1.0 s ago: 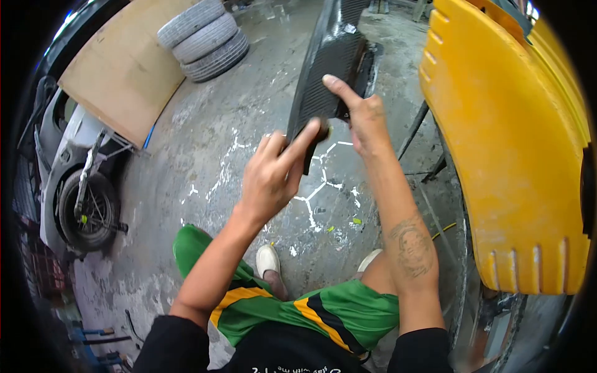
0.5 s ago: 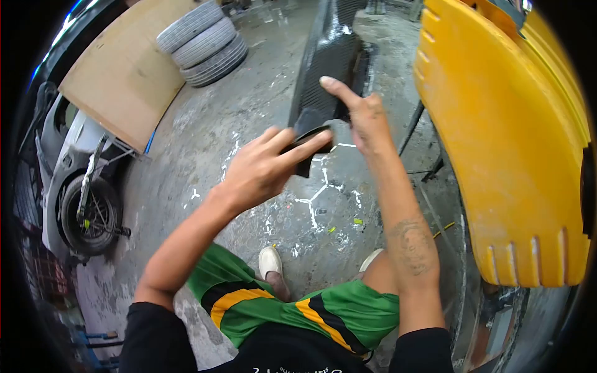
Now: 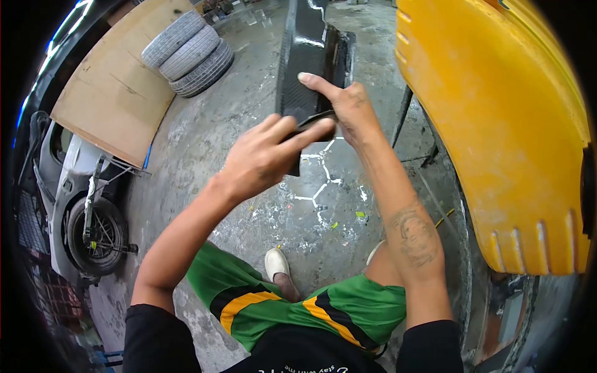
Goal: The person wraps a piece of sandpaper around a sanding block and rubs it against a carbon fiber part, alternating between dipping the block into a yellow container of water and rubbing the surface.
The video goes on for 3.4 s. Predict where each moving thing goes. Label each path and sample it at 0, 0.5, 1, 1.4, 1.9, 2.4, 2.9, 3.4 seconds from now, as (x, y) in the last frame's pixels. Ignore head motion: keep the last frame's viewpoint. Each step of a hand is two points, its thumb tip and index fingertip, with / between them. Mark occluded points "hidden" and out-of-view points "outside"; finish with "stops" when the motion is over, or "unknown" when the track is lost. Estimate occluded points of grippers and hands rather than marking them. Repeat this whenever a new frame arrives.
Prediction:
long black carbon fiber part: (310, 58) (302, 47) (297, 55) stops
sanding block wrapped in dark sandpaper: (316, 124) (303, 124) (285, 143) (285, 132) (283, 119) (307, 125) (303, 129) (285, 147)
left hand: (288, 152)/(332, 124) (285, 147)/(316, 114) (274, 161)/(288, 126) (274, 166)/(276, 130) (273, 146)/(269, 109) (283, 155)/(313, 123) (277, 155)/(317, 125) (265, 165)/(295, 133)
right hand: (303, 81)/(306, 86) (297, 77)/(301, 73) (299, 76)/(303, 71) (299, 78)/(301, 71) (295, 80)/(299, 75) (300, 75)/(302, 77) (298, 78)/(301, 86) (299, 74)/(301, 79)

